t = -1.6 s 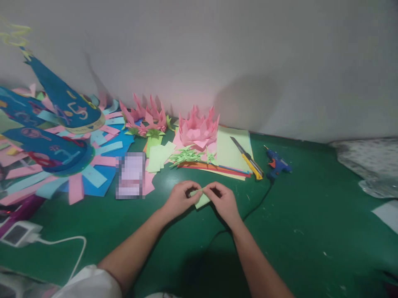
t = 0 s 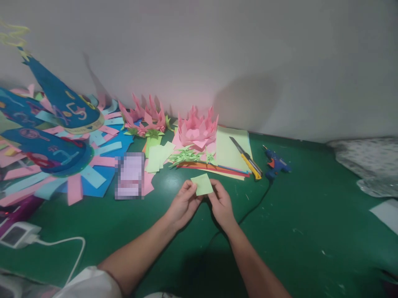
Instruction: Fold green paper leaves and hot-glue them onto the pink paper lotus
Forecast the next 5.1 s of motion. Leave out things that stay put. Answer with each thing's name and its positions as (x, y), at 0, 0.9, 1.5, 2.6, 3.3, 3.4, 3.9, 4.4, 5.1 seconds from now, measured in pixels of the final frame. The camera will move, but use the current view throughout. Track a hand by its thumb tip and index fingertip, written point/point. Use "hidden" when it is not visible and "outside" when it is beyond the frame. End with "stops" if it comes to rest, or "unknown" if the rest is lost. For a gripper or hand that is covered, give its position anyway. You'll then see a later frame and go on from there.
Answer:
left hand: (196, 183)/(193, 188) (199, 188)/(195, 190) (197, 192)/(199, 195) (197, 193)/(205, 194) (197, 186)/(194, 189) (197, 187)/(194, 189) (198, 186)/(193, 190) (195, 184)/(191, 188) (194, 183)/(189, 187)
right hand: (207, 188)/(204, 182) (213, 185)/(209, 186) (216, 183)/(209, 179) (211, 184)/(211, 184) (211, 185)/(210, 185) (211, 185)/(211, 186) (209, 184)/(210, 188) (205, 187)/(207, 193) (201, 190)/(207, 201)

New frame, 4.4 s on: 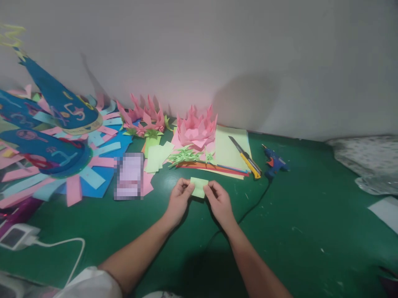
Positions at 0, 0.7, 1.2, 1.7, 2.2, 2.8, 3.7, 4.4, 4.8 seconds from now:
left hand: (195, 184)/(191, 187) (193, 182)/(189, 186) (199, 185)/(191, 178) (201, 193)/(195, 174) (198, 190)/(192, 179) (195, 187)/(195, 184) (197, 187)/(198, 190) (196, 189)/(196, 189) (194, 188)/(194, 188)
right hand: (204, 186)/(206, 193) (200, 190)/(207, 200) (199, 192)/(201, 202) (205, 188)/(208, 177) (204, 189)/(210, 179) (207, 188)/(209, 191) (206, 188)/(203, 190) stops

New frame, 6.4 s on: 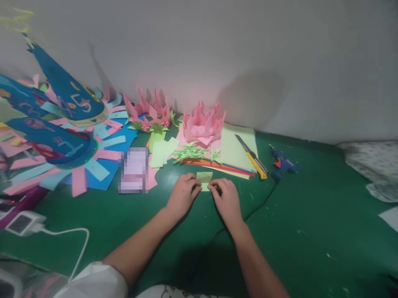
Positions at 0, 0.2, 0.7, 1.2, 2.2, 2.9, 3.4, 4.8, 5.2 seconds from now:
light green folded paper square: (205, 181) (205, 182) (205, 180) (206, 184) (207, 183) (206, 191) (205, 187) (205, 194) (207, 194)
left hand: (202, 188)/(202, 187) (201, 187)/(202, 188) (201, 188)/(202, 187) (195, 188)/(201, 189) (207, 187)/(203, 187) (199, 185)/(201, 187) (204, 187)/(204, 178) (206, 188)/(204, 183) (208, 191)/(207, 183)

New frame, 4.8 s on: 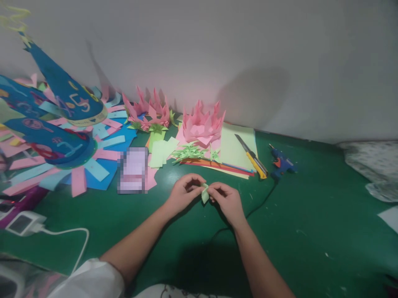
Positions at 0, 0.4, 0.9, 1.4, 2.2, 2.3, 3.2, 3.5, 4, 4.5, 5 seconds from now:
light green folded paper square: (205, 194) (206, 194) (204, 192) (199, 199) (203, 186) (206, 183) (206, 186) (204, 186) (203, 189) (203, 190) (204, 192)
left hand: (205, 188)/(203, 183) (208, 191)/(206, 183) (207, 188)/(204, 180) (204, 187)/(203, 183) (201, 182)/(196, 173) (203, 184)/(197, 174) (203, 189)/(192, 187) (200, 184)/(194, 178) (197, 184)/(197, 180) (199, 184)/(197, 177) (202, 188)/(201, 181)
right hand: (209, 188)/(208, 191) (209, 189)/(209, 193) (210, 186)/(211, 188) (205, 191)/(205, 193) (211, 185)/(213, 183) (215, 183)/(217, 181) (215, 185)/(213, 175) (212, 188)/(214, 180) (213, 192)/(206, 186) (210, 190)/(206, 186) (210, 186)/(210, 186)

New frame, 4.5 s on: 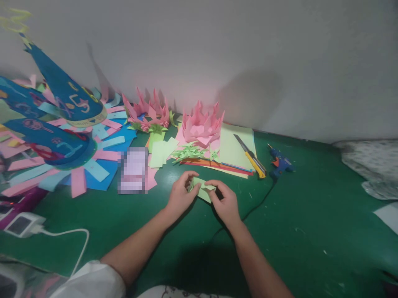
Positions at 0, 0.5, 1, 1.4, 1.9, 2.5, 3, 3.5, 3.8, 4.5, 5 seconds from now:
light green folded paper square: (203, 190) (204, 191) (205, 192) (205, 192) (204, 193) (203, 193) (202, 192) (203, 190) (196, 182) (197, 180) (199, 180)
left hand: (199, 184)/(197, 177) (202, 188)/(201, 181) (203, 188)/(202, 181) (203, 190)/(203, 181) (203, 189)/(204, 182) (202, 191)/(200, 181) (202, 191)/(199, 181) (201, 187)/(198, 179) (197, 180)/(191, 174) stops
right hand: (210, 189)/(206, 185) (210, 186)/(210, 185) (210, 185)/(211, 185) (210, 186)/(210, 186) (210, 187)/(209, 187) (209, 189)/(207, 185) (207, 190)/(211, 181) (209, 188)/(214, 179) (205, 192)/(204, 185) (210, 189)/(206, 187) (208, 190)/(202, 189)

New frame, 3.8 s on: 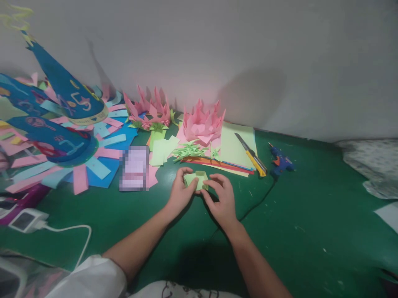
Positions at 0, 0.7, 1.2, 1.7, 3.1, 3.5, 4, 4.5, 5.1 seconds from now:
left hand: (198, 178)/(191, 172) (201, 176)/(192, 173) (202, 177)/(192, 172) (203, 178)/(201, 178) (204, 180)/(202, 182) (205, 180)/(203, 181) (205, 182)/(202, 183) (204, 180)/(201, 182) (203, 180)/(201, 179)

